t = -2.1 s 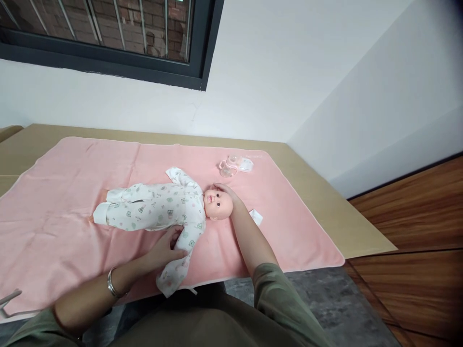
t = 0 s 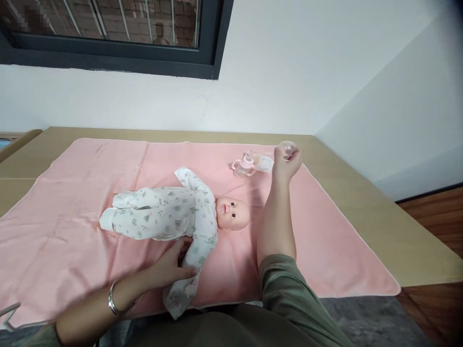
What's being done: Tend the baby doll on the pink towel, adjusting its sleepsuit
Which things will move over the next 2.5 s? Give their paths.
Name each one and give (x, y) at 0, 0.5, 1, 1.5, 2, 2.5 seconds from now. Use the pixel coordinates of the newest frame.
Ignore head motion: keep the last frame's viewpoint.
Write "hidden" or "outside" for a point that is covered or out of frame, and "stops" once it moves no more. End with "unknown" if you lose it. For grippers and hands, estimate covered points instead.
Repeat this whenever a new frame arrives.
clear plastic baby bottle cap: (287, 148) (281, 160) (275, 172) (269, 183) stops

